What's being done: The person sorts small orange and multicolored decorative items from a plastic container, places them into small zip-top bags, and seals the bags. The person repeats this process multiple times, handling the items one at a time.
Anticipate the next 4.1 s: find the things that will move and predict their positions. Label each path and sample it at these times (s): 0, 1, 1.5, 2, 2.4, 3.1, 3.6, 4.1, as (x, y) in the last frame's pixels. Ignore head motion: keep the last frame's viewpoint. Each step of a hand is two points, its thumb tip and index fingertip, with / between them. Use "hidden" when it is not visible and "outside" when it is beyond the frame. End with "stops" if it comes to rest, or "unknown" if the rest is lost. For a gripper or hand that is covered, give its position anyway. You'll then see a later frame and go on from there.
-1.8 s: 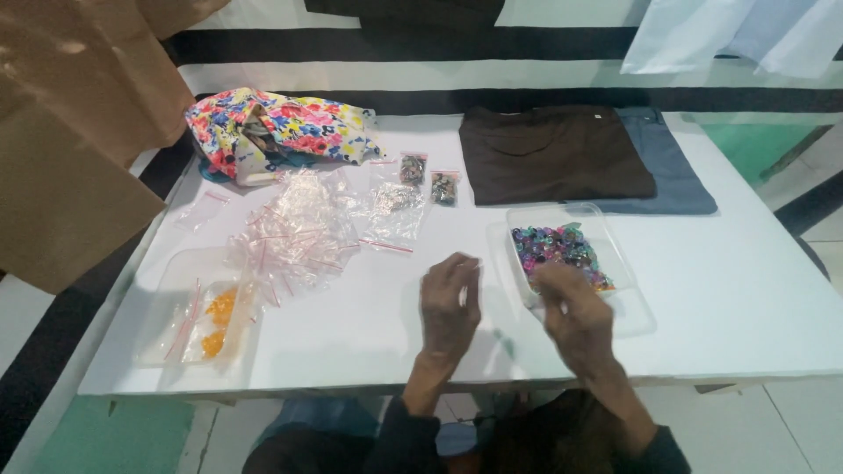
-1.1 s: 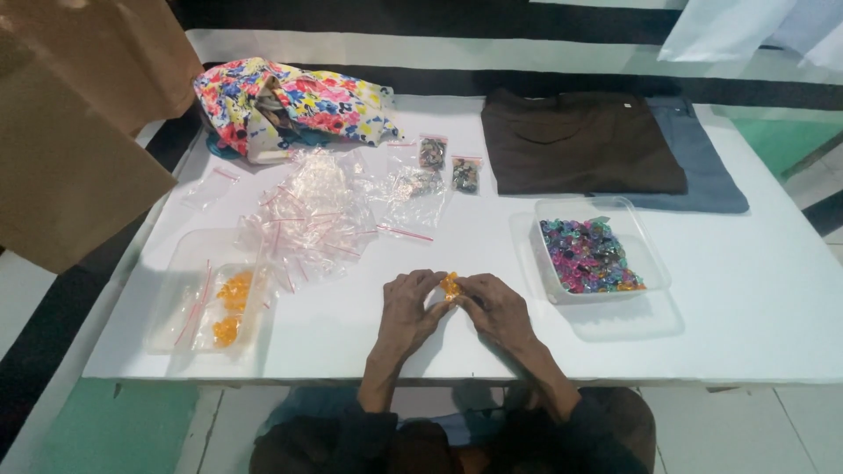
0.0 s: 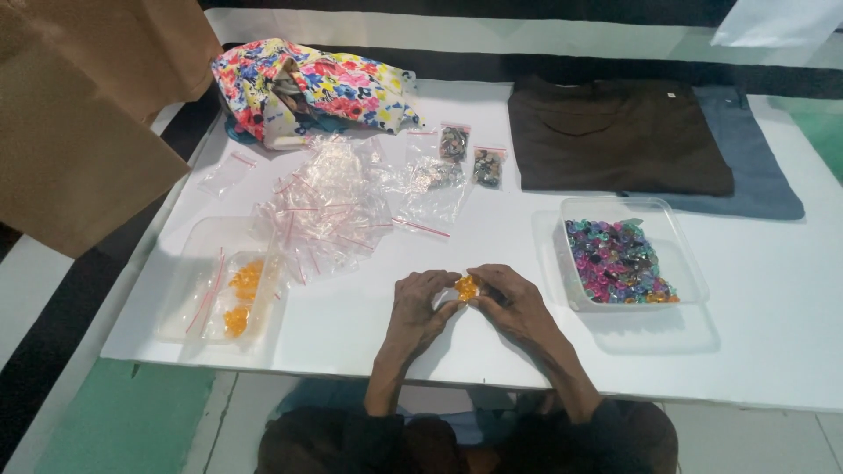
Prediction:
small clear zip-top bag: hidden hidden (339, 261) (354, 280) (369, 309) (449, 341) (467, 337) (445, 326)
left hand: (461, 302)/(458, 279) (364, 301)/(362, 285) (318, 280)/(295, 260) (314, 277)/(307, 262) (308, 282)/(308, 265) (434, 338)/(429, 327) (459, 353)/(457, 349) (428, 330)/(394, 306)
right hand: (471, 298)/(470, 271) (438, 333)/(431, 315) (338, 296)/(342, 275) (338, 323)/(339, 291) (350, 374)/(357, 319) (462, 330)/(458, 325) (486, 330)/(485, 324) (476, 335)/(476, 332)

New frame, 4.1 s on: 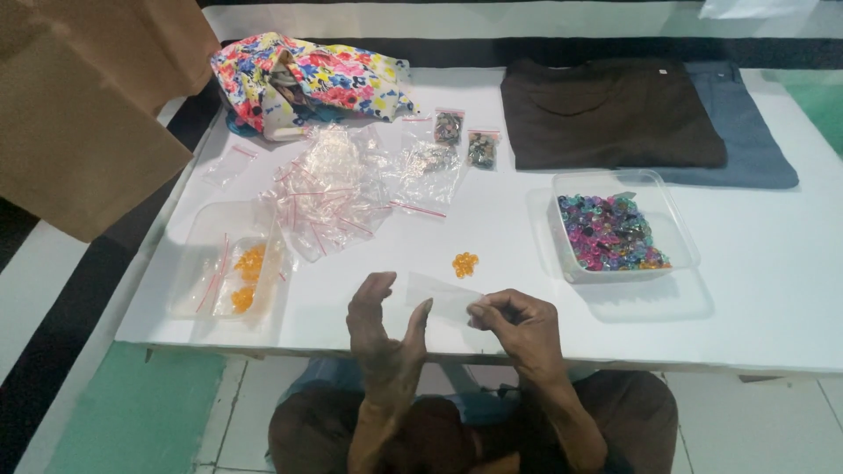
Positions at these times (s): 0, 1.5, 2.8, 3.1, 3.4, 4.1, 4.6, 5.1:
small clear zip-top bag: (441, 300) (438, 277) (445, 290) (437, 291) (449, 319) (432, 288) (417, 293) (435, 286)
left hand: (425, 303)/(390, 279) (445, 308)/(447, 270) (427, 286)/(431, 285) (418, 293)/(421, 274) (446, 291)/(438, 273) (422, 281)/(423, 278) (396, 275)/(402, 275) (416, 276)/(420, 269)
right hand: (472, 307)/(472, 305) (476, 304)/(452, 289) (461, 293)/(451, 295) (463, 295)/(451, 295) (484, 295)/(463, 294) (460, 271)/(441, 256) (483, 266)/(470, 249) (484, 264)/(477, 256)

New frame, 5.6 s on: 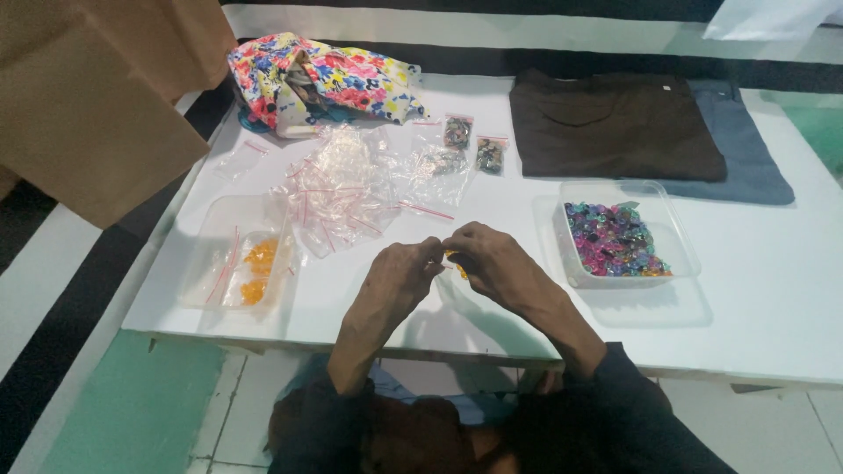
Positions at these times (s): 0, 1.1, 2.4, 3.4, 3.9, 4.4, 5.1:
small clear zip-top bag: (441, 282) (446, 283) (450, 283) (438, 283) (448, 281) (454, 284) (438, 303)
pile of orange beads: (460, 267) (460, 269) (460, 269) (450, 267) (444, 267) (455, 291) (436, 315)
left hand: (432, 268)/(439, 259) (428, 266)/(433, 261) (432, 268)/(436, 261) (416, 266)/(419, 262) (435, 272)/(436, 267) (451, 284)/(446, 262) (454, 292)/(443, 286)
right hand: (456, 259)/(441, 248) (483, 253)/(482, 241) (474, 249)/(470, 237) (466, 277)/(460, 268) (450, 261)/(441, 251) (460, 278)/(458, 269) (467, 283)/(457, 281)

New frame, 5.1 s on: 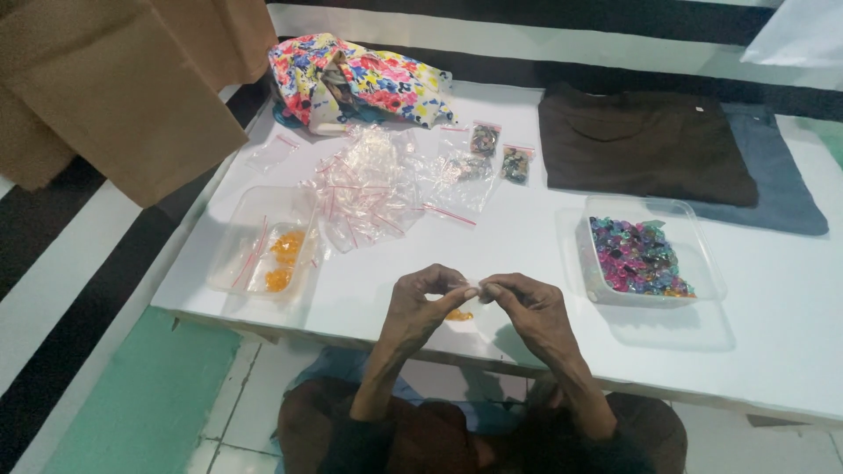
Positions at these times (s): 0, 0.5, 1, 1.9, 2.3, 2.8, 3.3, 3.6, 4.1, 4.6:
small clear zip-top bag: (461, 304) (454, 311) (412, 287) (293, 222) (301, 233) (304, 234) (295, 245) (290, 252) (284, 249) (279, 245)
pile of orange beads: (458, 316) (450, 323) (403, 307) (287, 219) (295, 233) (297, 228) hidden hidden hidden hidden
left hand: (477, 295)/(466, 288) (466, 295)/(461, 293) (405, 261)/(399, 264) (263, 224)/(254, 222) (289, 230)/(289, 231) (293, 235)/(295, 241) (285, 229)/(290, 235) (275, 228)/(281, 234) (300, 197)/(297, 198) (469, 226)/(470, 215)
right hand: (491, 287)/(481, 285) (477, 291)/(470, 288) (409, 309)/(407, 289) (295, 219)/(305, 208) (299, 223)/(296, 203) (292, 244)/(314, 243) (287, 240)/(298, 239) (292, 235)/(287, 224) (328, 210)/(331, 212) (500, 194)/(494, 195)

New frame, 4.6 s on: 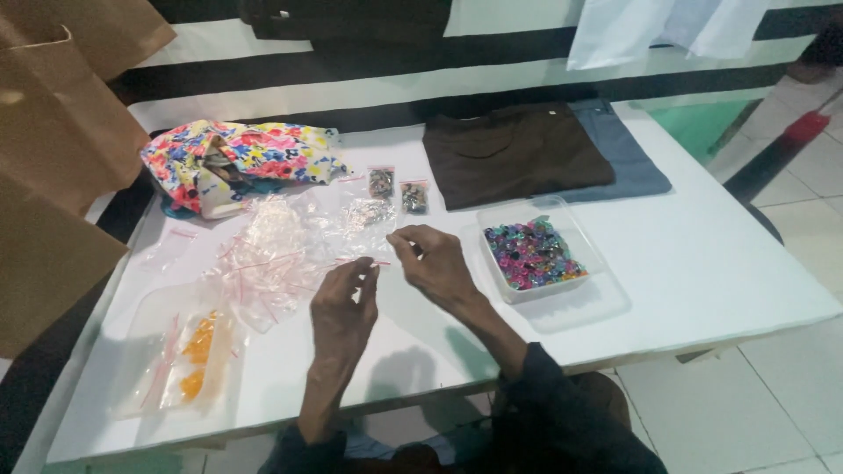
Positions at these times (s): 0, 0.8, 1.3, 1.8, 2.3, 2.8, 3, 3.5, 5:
clear tub of multicolored beads: (536, 250) (536, 250) (536, 250) (536, 250) (536, 250) (536, 250) (530, 252) (540, 274) (546, 273)
left hand: (374, 271)/(371, 261) (529, 268)/(531, 256) (519, 264)/(523, 262) (528, 257)/(529, 247) (516, 255)/(525, 250) (516, 259)/(528, 246) (517, 262)/(527, 248) (522, 281)/(530, 265) (533, 264)/(536, 251)
right hand: (393, 235)/(389, 236) (541, 261)/(537, 261) (550, 225)/(543, 219) (557, 236)/(543, 231) (554, 259)/(546, 258) (549, 240)/(541, 241) (554, 252)/(540, 254) (558, 266)/(548, 267) (559, 265)/(552, 262)

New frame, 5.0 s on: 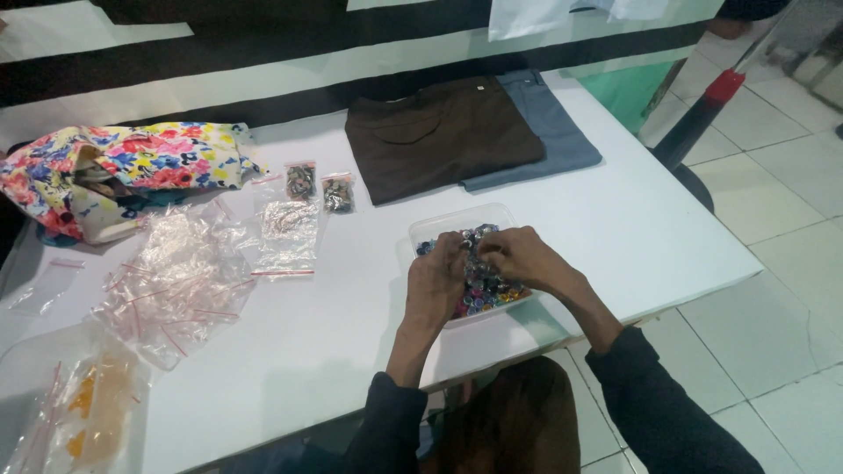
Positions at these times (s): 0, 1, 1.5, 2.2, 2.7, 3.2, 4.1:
few orange beads: hidden hidden (373, 308) (335, 335) (335, 336) (344, 338) (344, 338)
left hand: (460, 259)/(460, 245) (474, 259)/(474, 247) (371, 314)/(372, 306) (331, 349)/(328, 331) (334, 349)/(328, 331) (320, 337)/(312, 319) (465, 275)/(476, 267)
right hand: (487, 257)/(481, 253) (474, 254)/(467, 245) (380, 312)/(379, 305) (339, 340)/(340, 327) (342, 345)/(340, 323) (348, 346)/(348, 310) (495, 252)/(491, 252)

